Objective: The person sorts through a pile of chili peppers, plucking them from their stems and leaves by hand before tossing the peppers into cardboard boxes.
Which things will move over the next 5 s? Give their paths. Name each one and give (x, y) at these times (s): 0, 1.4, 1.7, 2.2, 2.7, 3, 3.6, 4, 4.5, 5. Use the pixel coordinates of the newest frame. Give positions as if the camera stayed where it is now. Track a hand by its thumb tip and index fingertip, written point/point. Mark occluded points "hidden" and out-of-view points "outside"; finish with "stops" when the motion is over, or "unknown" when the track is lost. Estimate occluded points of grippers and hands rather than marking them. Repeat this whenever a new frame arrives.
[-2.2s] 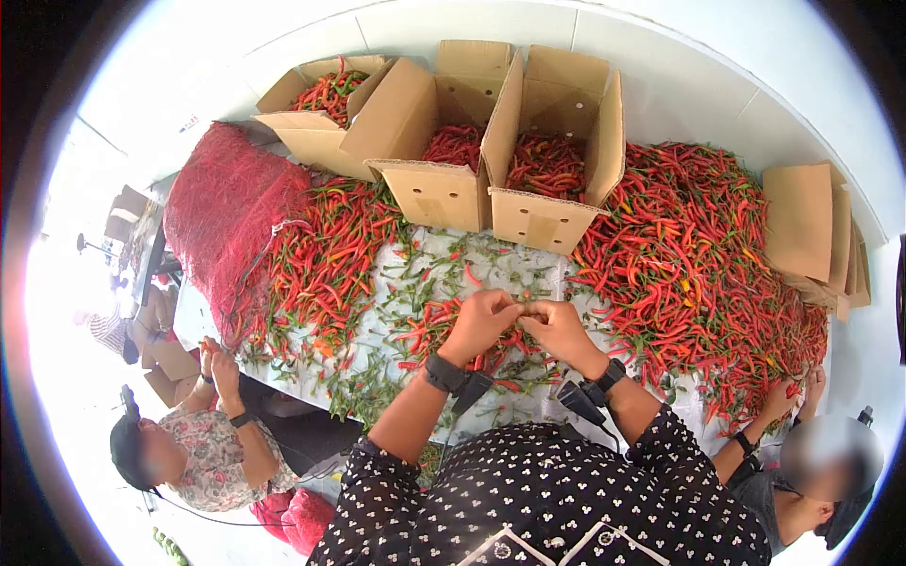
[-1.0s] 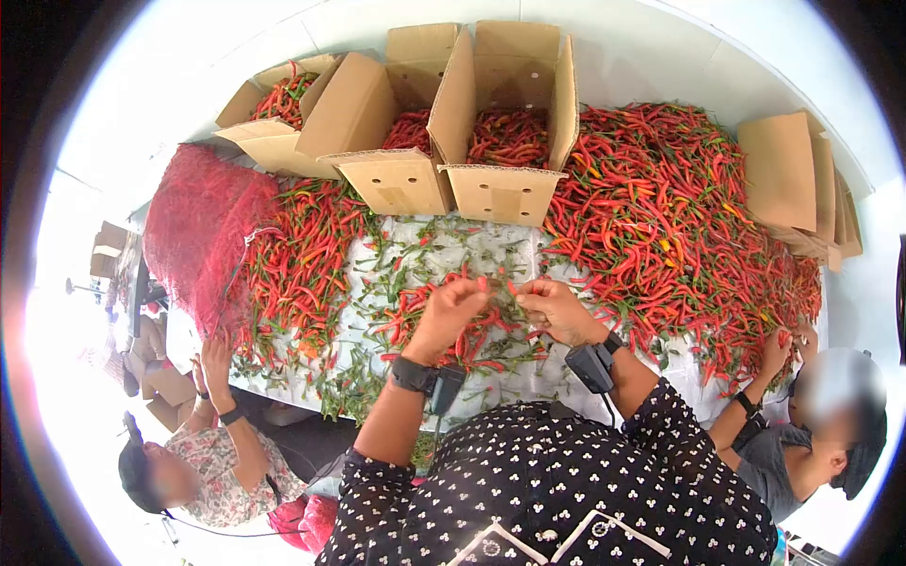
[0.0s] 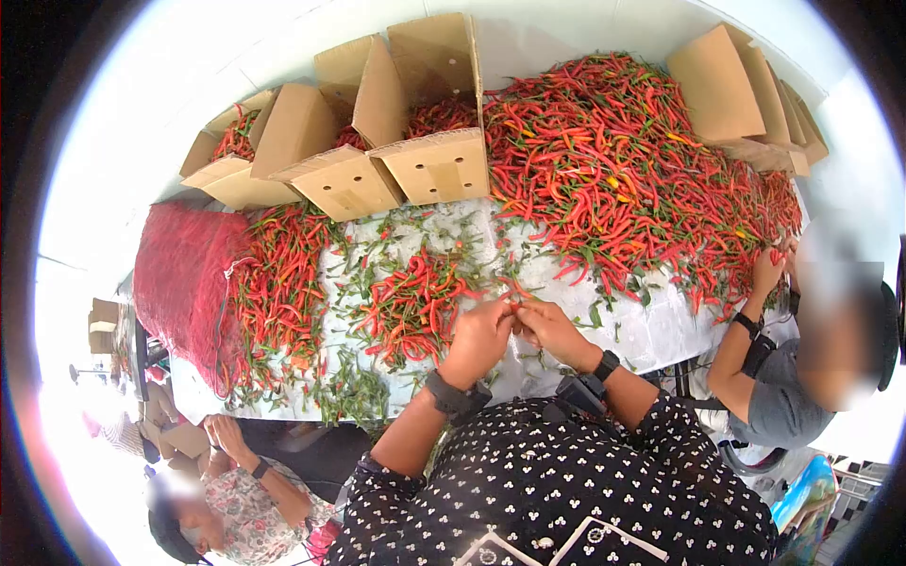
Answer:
handful of red chili peppers: (521, 311) (548, 324) (558, 314) (566, 302) (561, 310) (552, 302) (539, 334) (566, 336) (549, 317) (555, 329)
left hand: (510, 316)/(508, 314) (525, 329)/(525, 321) (502, 309)/(506, 314) (427, 173)/(430, 170) (505, 283)/(507, 280) (516, 301)/(512, 313) (513, 326)/(511, 328) (500, 305)/(495, 303) (490, 307)/(481, 311) (519, 324)/(511, 323)
right hand: (516, 315)/(513, 327) (534, 324)/(539, 324) (542, 323)/(552, 325) (541, 301)/(538, 310) (543, 311)/(538, 312) (531, 301)/(527, 295) (523, 340)/(519, 337) (558, 318)/(551, 322) (525, 318)/(522, 322) (541, 319)/(535, 321)

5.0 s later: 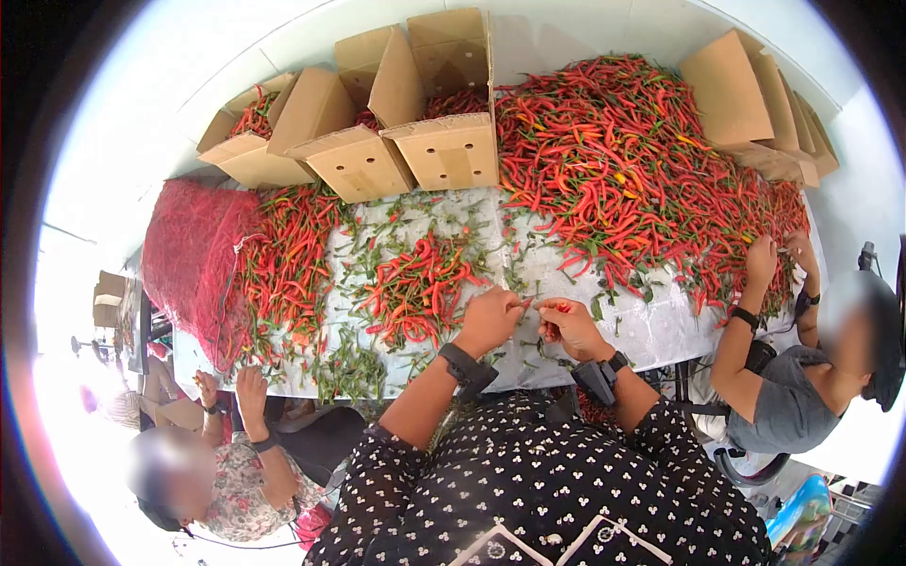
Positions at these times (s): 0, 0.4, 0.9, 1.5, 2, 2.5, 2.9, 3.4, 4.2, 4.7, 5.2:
handful of red chili peppers: (555, 317) (544, 319) (566, 297) (637, 304) (642, 482) (525, 288) (551, 305) (507, 307) (524, 322) (505, 316) (524, 322)
small orange-red chili pepper: hidden hidden hidden hidden (461, 256) (491, 303) hidden hidden hidden hidden hidden
left hand: (520, 311)/(512, 309) (521, 324)/(512, 326) (475, 282)/(472, 280) (458, 286)/(455, 276) (459, 263)/(458, 249) (504, 315)/(492, 300) (523, 337)/(522, 325) (465, 304)/(465, 306) (475, 319)/(477, 315) (485, 312)/(483, 312) (449, 318)/(438, 319)
right hand: (542, 306)/(536, 308) (527, 311)/(528, 313) (543, 296)/(545, 302) (555, 231)/(565, 217) (581, 439)/(627, 430) (503, 293)/(506, 278) (543, 280)/(544, 291) (489, 316)/(490, 309) (519, 306)/(512, 314) (492, 326)/(490, 323) (520, 308)/(506, 309)

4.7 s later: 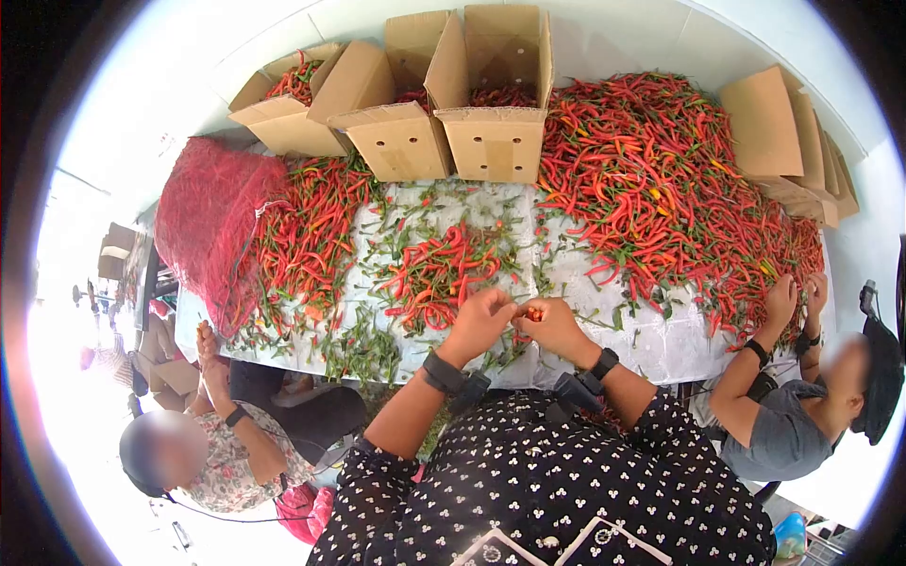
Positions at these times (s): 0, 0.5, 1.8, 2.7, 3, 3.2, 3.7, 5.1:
handful of red chili peppers: (532, 314) (551, 322) (556, 327) (580, 317) (554, 308) (548, 303) (555, 307) (544, 291)
slender red chili pepper: hidden hidden hidden (496, 311) (496, 311) (496, 311) (529, 270) hidden
left hand: (513, 307)/(510, 308) (476, 309)/(464, 309) (517, 286)/(511, 286) (501, 253)/(497, 243) (497, 261)/(498, 268) (503, 270)/(501, 279) (512, 285)/(513, 273) (498, 316)/(493, 311)
right hand: (518, 322)/(516, 319) (549, 308)/(535, 307) (546, 312)/(539, 322) (577, 291)/(565, 299) (542, 280)/(535, 284) (535, 283)/(529, 282) (541, 289)/(536, 289) (526, 296)/(528, 293)

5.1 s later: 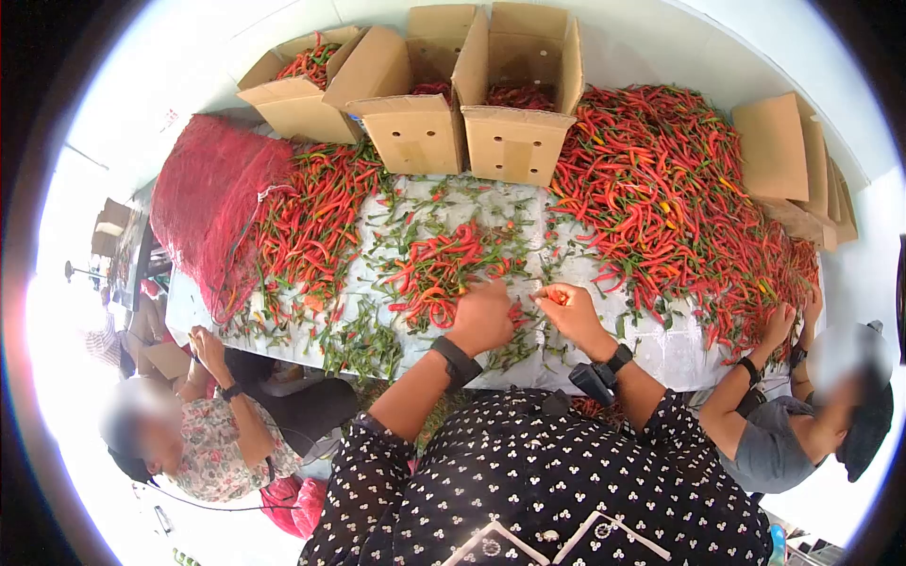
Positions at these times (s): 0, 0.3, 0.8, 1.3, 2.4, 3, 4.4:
handful of red chili peppers: (553, 296) (547, 286) (561, 290) (560, 283) (547, 320) (514, 300) hidden
left hand: (506, 318)/(500, 313) (527, 298)/(525, 299) (511, 289)/(501, 293) (527, 302)/(530, 307) (492, 322)/(485, 321) (488, 301)/(488, 292) (501, 284)/(497, 281)
right hand: (536, 300)/(538, 297) (530, 288)/(526, 285) (540, 285)/(544, 285) (564, 266)/(563, 273) (541, 300)/(535, 306) (501, 287)/(497, 284) (524, 275)/(519, 280)

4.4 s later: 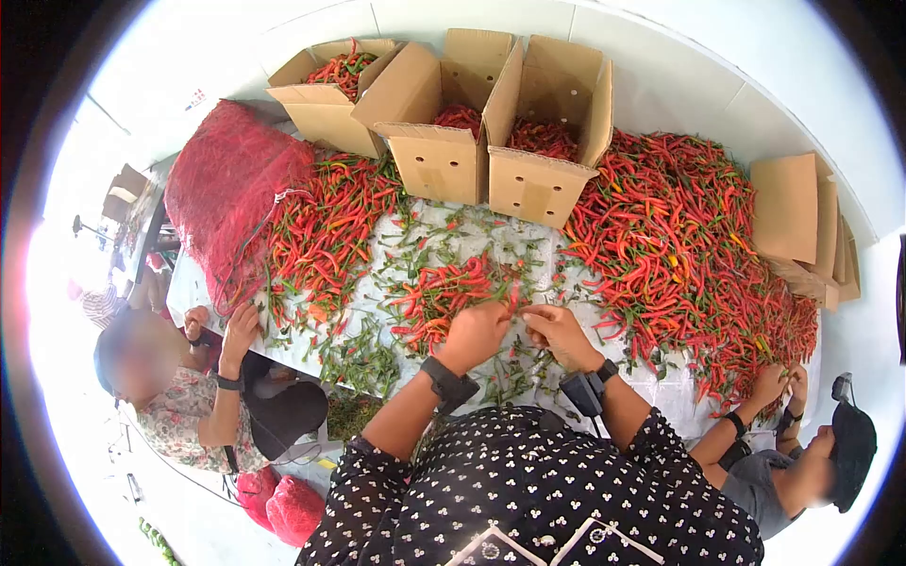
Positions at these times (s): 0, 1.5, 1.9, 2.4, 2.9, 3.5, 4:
left hand: (505, 323)/(501, 319) (483, 313)/(476, 318) (460, 292)/(460, 284) (496, 298)/(494, 297) (484, 324)/(475, 331) (390, 190)/(383, 188) (451, 280)/(446, 281)
right hand: (528, 316)/(522, 320) (543, 216)/(544, 253) (520, 273)/(515, 278) (520, 299)/(516, 302) (478, 315)/(479, 312) (515, 276)/(510, 275) (508, 309)/(502, 309)

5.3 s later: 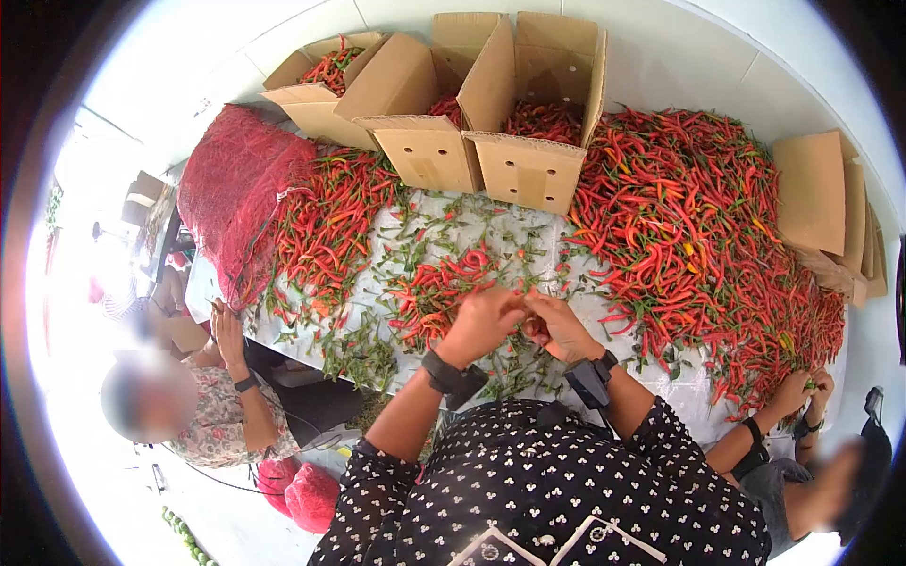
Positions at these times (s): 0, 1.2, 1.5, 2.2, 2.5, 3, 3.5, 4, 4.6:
handful of red chili peppers: (534, 327) (558, 326) (548, 321) (545, 318) (546, 311) (543, 317) (566, 317) (559, 336) (548, 322)
left hand: (519, 312)/(512, 304) (498, 309)/(495, 301) (493, 301)/(488, 297) (515, 315)/(517, 304) (522, 317)/(524, 303) (527, 323)/(525, 325) (525, 332)/(525, 342) (516, 302)/(508, 294) (528, 318)/(530, 315)
right hand: (533, 298)/(524, 304) (550, 307)/(546, 308) (534, 316)/(530, 313) (530, 321)/(528, 320) (536, 315)/(531, 312) (534, 322)/(526, 315) (565, 304)/(559, 298) (547, 317)/(546, 323) (540, 305)/(534, 304)

